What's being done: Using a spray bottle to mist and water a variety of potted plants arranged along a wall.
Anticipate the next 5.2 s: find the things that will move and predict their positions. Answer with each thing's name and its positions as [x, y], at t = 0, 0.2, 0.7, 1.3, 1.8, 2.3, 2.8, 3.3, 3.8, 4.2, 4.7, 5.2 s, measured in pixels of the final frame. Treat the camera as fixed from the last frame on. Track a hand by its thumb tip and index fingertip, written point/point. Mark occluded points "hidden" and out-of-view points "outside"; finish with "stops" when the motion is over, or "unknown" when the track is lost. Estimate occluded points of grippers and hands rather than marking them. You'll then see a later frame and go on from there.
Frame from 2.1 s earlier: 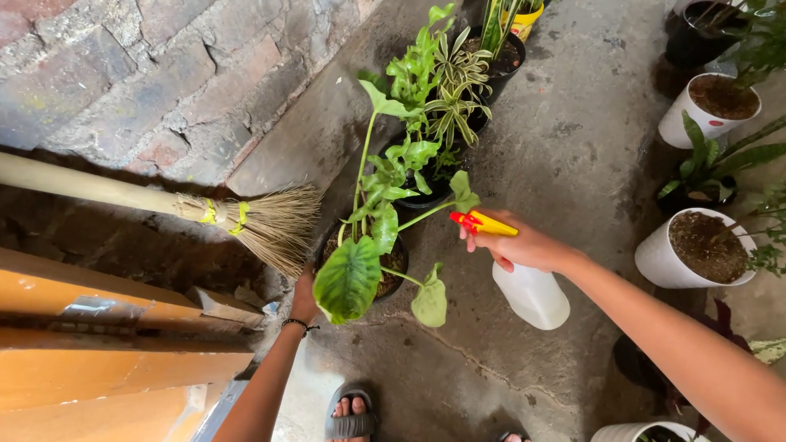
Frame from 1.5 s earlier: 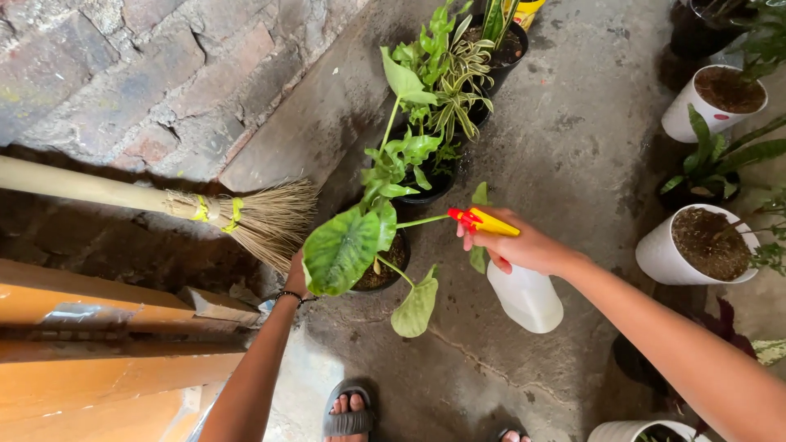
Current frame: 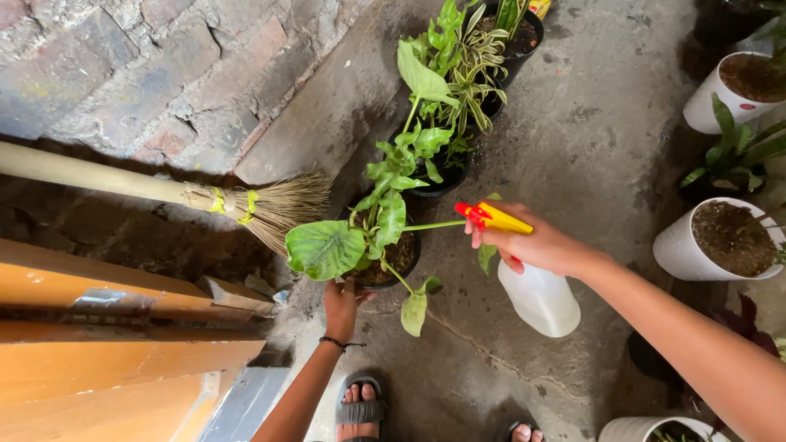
white spray bottle with yellow and red trigger: [532, 282] [529, 286] [537, 306] [528, 320] [523, 339] [510, 369] [559, 292] [584, 242] [628, 202] [684, 190] [683, 201] [689, 229]
left hand: [349, 281]/[341, 272] [349, 280]/[345, 271] [343, 272]/[332, 265] [348, 281]/[342, 280] [349, 326]/[351, 338] [352, 337]/[353, 350] [422, 349]/[431, 345] [367, 356]/[380, 351] [655, 224]/[623, 107] [728, 181]/[744, 132] [733, 164]/[733, 136] [750, 198]/[761, 171]
right hand: [480, 239]/[469, 242] [477, 245]/[461, 241] [470, 266]/[474, 273] [458, 280]/[454, 288] [455, 292]/[450, 260] [445, 315]/[439, 294] [548, 217]/[521, 206] [598, 156]/[583, 142] [652, 107]/[705, 93] [709, 102]/outside [700, 121]/outside [723, 148]/[781, 132]

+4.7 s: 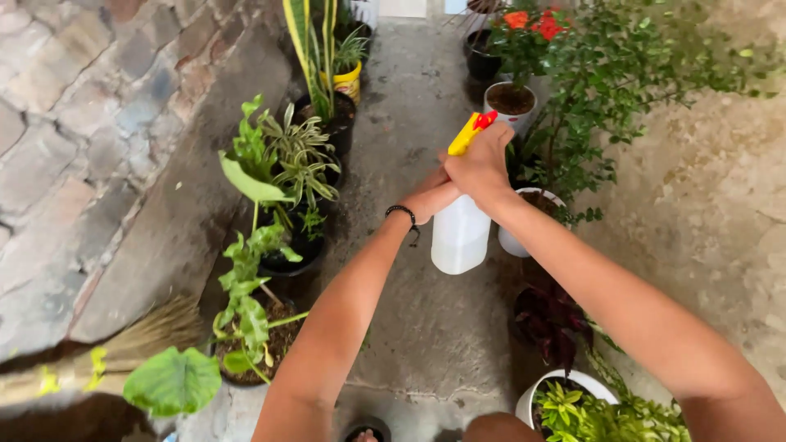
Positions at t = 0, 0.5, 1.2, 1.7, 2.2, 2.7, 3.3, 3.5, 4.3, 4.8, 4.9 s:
white spray bottle with yellow and red trigger: [462, 219] [479, 235] [503, 238] [497, 318] [493, 385] [523, 428] [521, 396] [495, 416] outside outside outside
left hand: [477, 184]/[475, 163] [504, 201]/[504, 179] [531, 212]/[546, 201] [524, 295]/[525, 291] [521, 351]/[513, 341] [545, 363]/[536, 345] [556, 368]/[546, 325] [542, 418]/[525, 352] [475, 383]/[477, 404] outside outside
right hand: [440, 165]/[484, 131] [466, 176]/[495, 155] [474, 259]/[535, 243] [462, 331]/[541, 302] [466, 400]/[545, 326] outside/[573, 354] [490, 392]/[569, 325] [493, 381]/[551, 335] outside outside outside

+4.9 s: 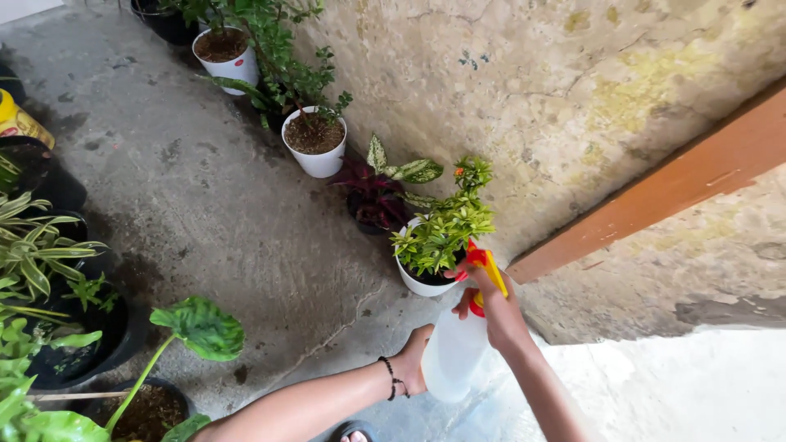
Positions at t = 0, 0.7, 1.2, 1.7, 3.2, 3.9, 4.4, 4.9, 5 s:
white spray bottle with yellow and red trigger: [458, 341] [566, 348] [577, 335] [578, 335] [603, 315] [623, 383] [602, 367] [579, 350] [581, 349]
left hand: [446, 328]/[469, 337] [499, 328]/[512, 337] [499, 307]/[500, 313] [490, 313]/[499, 320] [312, 334]/[303, 328] [313, 339]/[300, 333] [324, 325]/[312, 319] [332, 325]/[323, 317] [331, 324]/[323, 316]
right hand: [467, 266]/[453, 273] [537, 259]/[507, 278] [548, 241]/[530, 267] [547, 245]/[538, 274] [573, 208]/[558, 235] [578, 283]/[559, 307] [553, 275]/[537, 292] [537, 262]/[519, 281] [536, 261]/[519, 281]

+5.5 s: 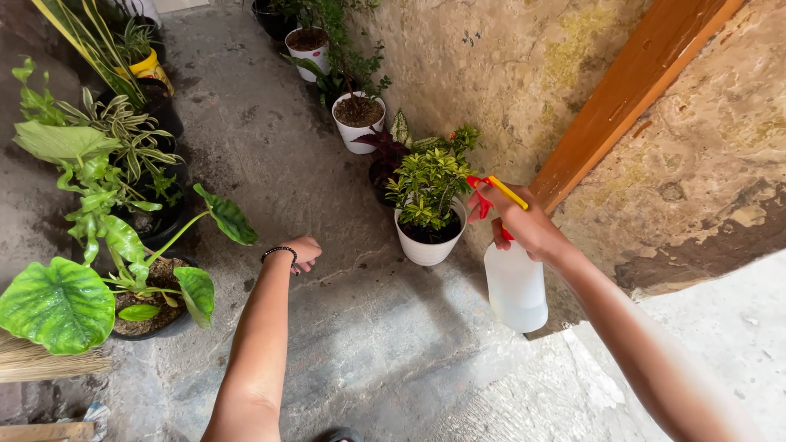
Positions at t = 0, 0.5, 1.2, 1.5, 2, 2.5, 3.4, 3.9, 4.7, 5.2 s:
white spray bottle with yellow and red trigger: [513, 274] [503, 283] [508, 292] [511, 299] [507, 307] [497, 309] [455, 292] [437, 287] [443, 284] [466, 299]
right hand: [479, 184]/[470, 208] [462, 195]/[459, 221] [463, 212]/[462, 232] [460, 223]/[459, 240] [458, 230]/[459, 250] [448, 237]/[449, 256] [420, 226]/[418, 238] [405, 219]/[404, 240] [414, 221]/[413, 228] [429, 243]/[431, 254]

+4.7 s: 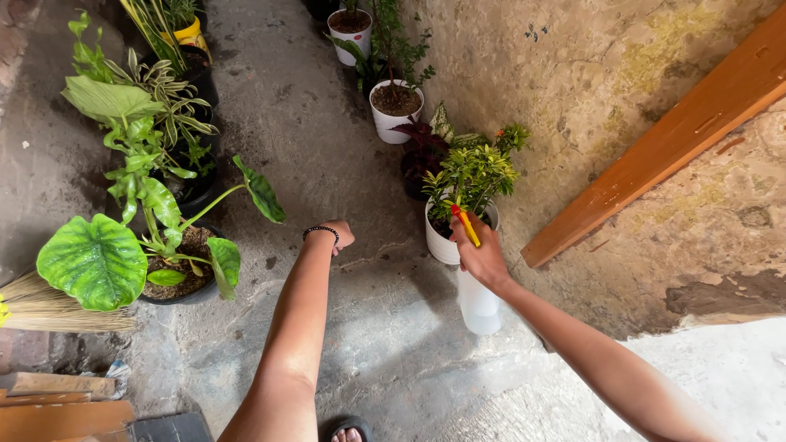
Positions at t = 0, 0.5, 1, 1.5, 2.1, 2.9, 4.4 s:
white spray bottle with yellow and red trigger: [478, 287] [500, 305] [514, 318] [527, 321] [530, 318] [526, 307] [537, 296]
right hand: [456, 219]/[451, 226] [467, 243]/[466, 254] [483, 254]/[482, 262] [509, 252]/[503, 267] [521, 245]/[513, 260] [527, 234]/[513, 246] [541, 210]/[526, 223]

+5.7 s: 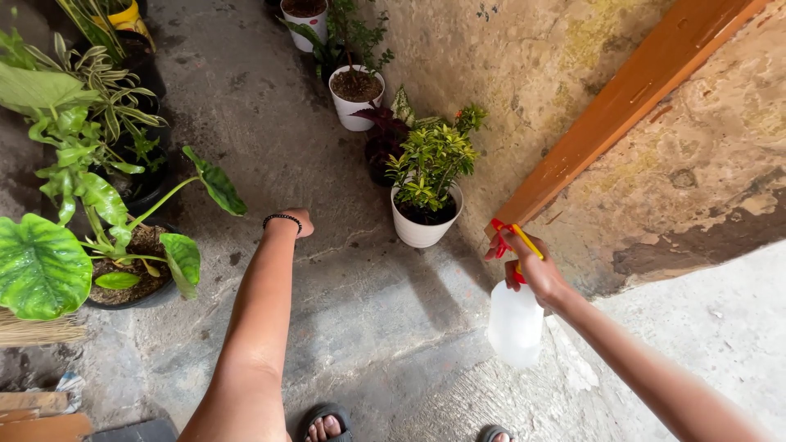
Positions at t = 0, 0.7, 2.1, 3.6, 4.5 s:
white spray bottle with yellow and red trigger: [515, 312] [494, 310] [475, 317] [454, 290] [478, 288]
right hand: [503, 232]/[491, 247] [481, 238]/[465, 249] [457, 253]/[448, 266] [427, 236]/[428, 237] [460, 235]/[456, 239]

